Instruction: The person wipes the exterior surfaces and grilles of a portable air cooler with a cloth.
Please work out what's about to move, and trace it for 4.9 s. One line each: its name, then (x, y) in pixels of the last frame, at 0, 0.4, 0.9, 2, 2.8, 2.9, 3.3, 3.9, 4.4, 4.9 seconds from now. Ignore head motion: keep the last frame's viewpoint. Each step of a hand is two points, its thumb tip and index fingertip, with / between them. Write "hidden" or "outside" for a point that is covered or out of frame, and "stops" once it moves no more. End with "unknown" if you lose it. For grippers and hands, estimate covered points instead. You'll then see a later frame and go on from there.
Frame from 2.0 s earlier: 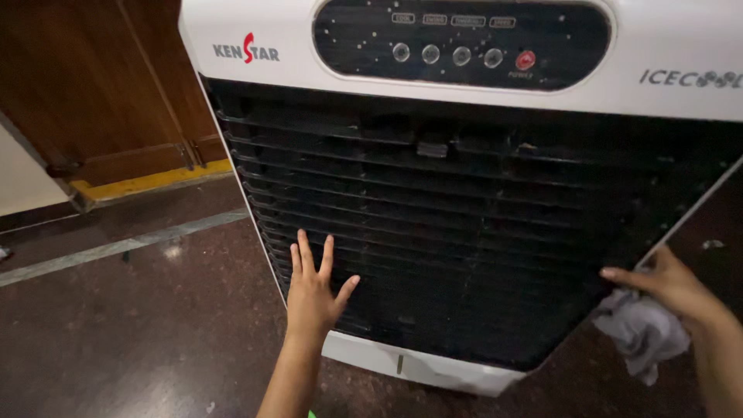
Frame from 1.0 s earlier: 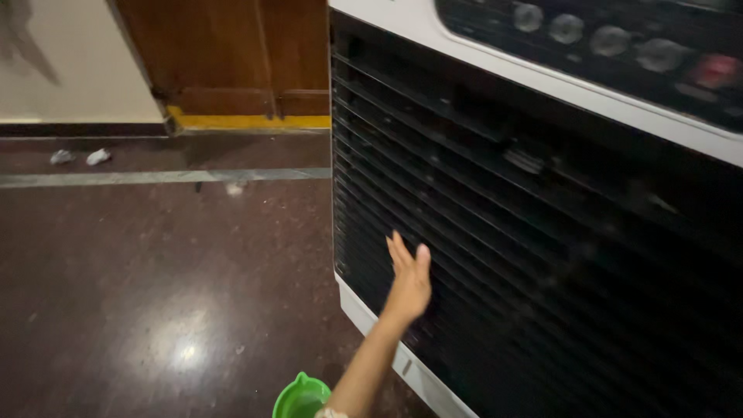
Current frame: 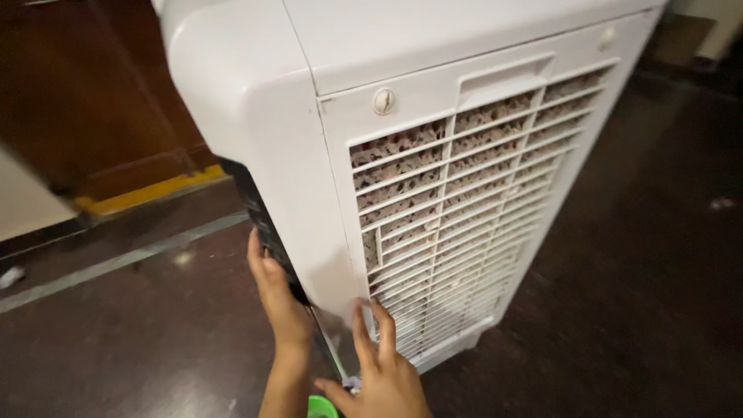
white air cooler: (395, 174) (415, 171) (410, 183) (410, 160) (405, 151) (401, 147) (417, 152) (430, 172) (438, 176) (422, 205)
lavender cloth: (352, 384) (414, 326) (289, 76) outside outside outside (546, 252) (601, 156) (448, 291) (354, 357)
left hand: (265, 262)/(261, 227) (283, 265)/(261, 232) (259, 266)/(259, 232) (311, 253)/(280, 220) (307, 254)/(277, 222) (307, 254)/(278, 222) (319, 257)/(288, 222) (311, 258)/(278, 228) (295, 264)/(272, 231) (271, 272)/(276, 235)
right hand: (324, 387)/(355, 304) (441, 243)/(425, 245) (276, 160)/(267, 110) outside outside outside (553, 245)/(558, 230) (581, 176)/(616, 141) (432, 310)/(470, 282) (345, 386)/(337, 376)

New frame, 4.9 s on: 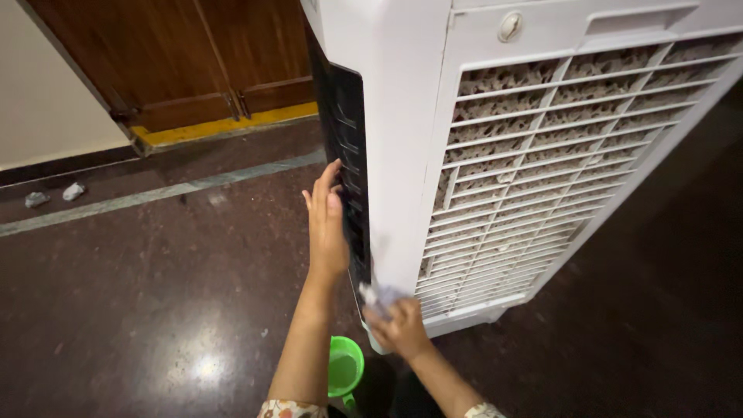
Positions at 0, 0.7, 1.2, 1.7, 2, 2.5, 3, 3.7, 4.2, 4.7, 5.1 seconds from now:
white air cooler: (488, 151) (471, 174) (470, 167) (472, 161) (479, 153) (479, 162) (485, 175) (461, 182) (444, 182) (427, 184) (416, 182)
lavender cloth: (383, 300) (474, 319) (437, 346) (527, 321) (578, 283) (618, 238) (523, 320) (484, 322) (443, 331) (399, 348) (387, 359)
left hand: (330, 195)/(335, 164) (352, 204)/(327, 165) (420, 223)/(330, 187) (413, 230)/(329, 197) (416, 229)/(334, 193) (418, 227)/(333, 192) (417, 219)/(332, 183) (394, 220)/(316, 204) (397, 230)/(325, 202) (408, 225)/(326, 191) (411, 224)/(323, 184)
right hand: (371, 324)/(366, 312) (478, 340)/(466, 329) (440, 346)/(447, 336) (526, 311)/(539, 306) (609, 269)/(598, 263) (633, 183)/(607, 186) (572, 325)/(557, 303) (486, 315)/(512, 308) (446, 327)/(466, 314) (406, 340)/(420, 328) (383, 353)/(400, 340)

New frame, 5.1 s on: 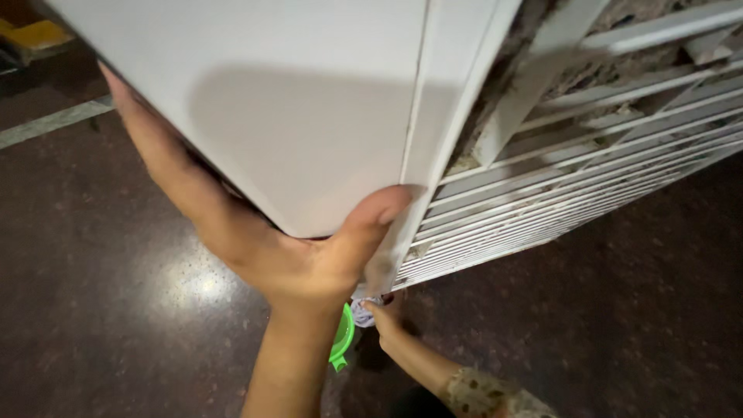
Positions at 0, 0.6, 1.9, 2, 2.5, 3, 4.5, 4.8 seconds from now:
white air cooler: (401, 122) (487, 97) (479, 29) (479, 29) (459, 16) (439, 27) (441, 23) (477, 23)
lavender cloth: (367, 311) (497, 308) (688, 197) (682, 198) (656, 240) (648, 252) hidden outside
left hand: (391, 212)/(148, 145) (398, 204)/(217, 136) (394, 202)/(258, 164) (390, 192)/(260, 153) (327, 169)/(210, 105) (293, 128)/(217, 106) (280, 182)/(267, 149) (286, 194)/(270, 156)
right hand: (362, 306)/(381, 289) (528, 290)/(523, 288) (684, 145)/(704, 72) (679, 144)/(700, 76) (644, 187)/(715, 115) (640, 200)/(729, 126) unknown

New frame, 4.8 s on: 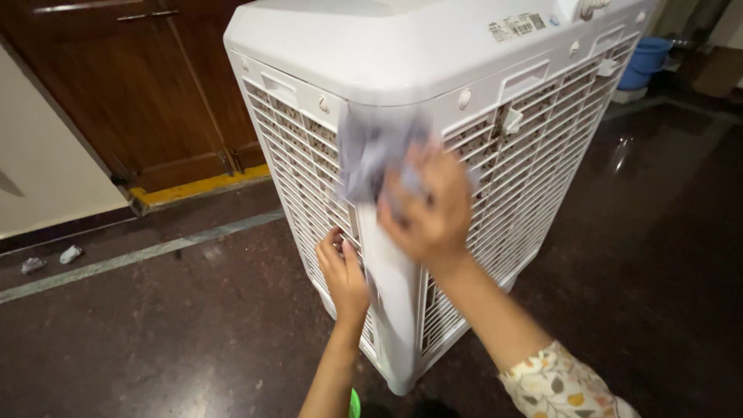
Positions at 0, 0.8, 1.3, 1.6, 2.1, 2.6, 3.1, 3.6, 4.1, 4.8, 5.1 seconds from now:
white air cooler: (424, 174) (417, 173) (430, 168) (414, 165) (431, 167) (426, 151) (410, 154) (410, 148) (416, 141) stops
lavender cloth: (383, 157) (356, 64) (391, 233) (435, 15) (363, 67) (391, 168) (515, 97) (526, 111) (528, 113) (564, 198) (544, 179)
left hand: (347, 245)/(338, 231) (332, 245)/(344, 226) (320, 244)/(349, 224) (332, 245)/(345, 223) (363, 254)/(352, 225) (356, 254)/(351, 227) (365, 255)/(348, 229) (371, 255)/(350, 230) (376, 259)/(348, 231) (379, 263)/(347, 232) (381, 264)/(346, 232)
right hand: (389, 201)/(395, 184) (379, 90)/(370, 67) (394, 262)/(393, 228) (472, 41)/(472, 14) (388, 94)/(377, 58) (358, 196)/(345, 184) (522, 79)/(531, 65) (534, 89)/(539, 69) (542, 89)/(544, 76) (563, 136)/(581, 94) (551, 122)/(569, 88)

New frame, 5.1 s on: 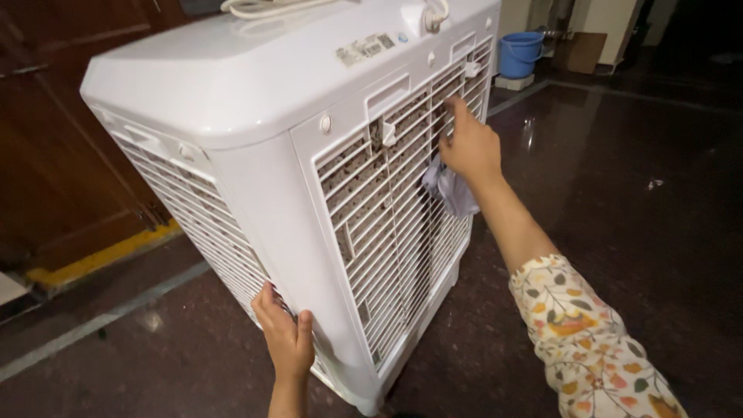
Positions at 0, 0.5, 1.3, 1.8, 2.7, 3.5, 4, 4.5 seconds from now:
white air cooler: (313, 174) (311, 179) (351, 184) (365, 178) (380, 181) (382, 202) (382, 213) (362, 220)
lavender cloth: (450, 187) (465, 174) (485, 186) (501, 176) (341, 224) (359, 379) (304, 297) (364, 399)
left hand: (307, 310)/(267, 283) (337, 306)/(266, 288) (307, 313)/(254, 271) (299, 300)/(245, 268) (261, 306)/(238, 274) (267, 296)/(258, 270) (223, 290)/(264, 274) (232, 301)/(258, 275)
right hand: (444, 133)/(451, 100) (444, 129)/(443, 110) (457, 142)/(458, 130) (501, 119)/(508, 110) (337, 228)/(347, 211) (358, 412)/(345, 411) (295, 313)/(286, 306) (372, 416)/outside

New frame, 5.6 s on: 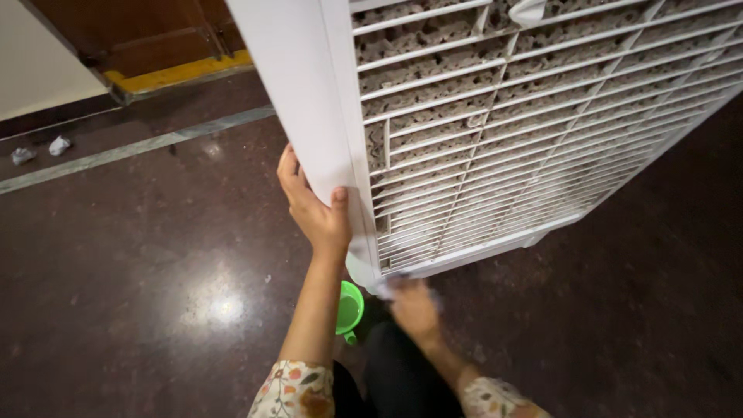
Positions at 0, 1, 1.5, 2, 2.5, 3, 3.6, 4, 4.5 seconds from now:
white air cooler: (470, 122) (479, 118) (474, 121) (453, 97) (459, 104) (454, 93) (444, 75) (451, 77) (455, 76)
lavender cloth: (401, 288) (446, 257) (427, 274) (518, 262) (521, 251) (514, 261) outside (633, 132) (683, 73)
left hand: (344, 185)/(292, 145) (353, 179)/(283, 147) (352, 179)/(284, 150) (343, 183)/(278, 156) (340, 181)/(275, 159) (334, 185)/(272, 165) (338, 182)/(274, 160) stops
right hand: (401, 296)/(401, 275) (453, 270)/(447, 250) (436, 275)/(434, 252) (521, 263)/(520, 243) (522, 260)/(517, 240) (521, 264)/(522, 240) outside (594, 167)/(618, 130) (654, 106)/(708, 48)

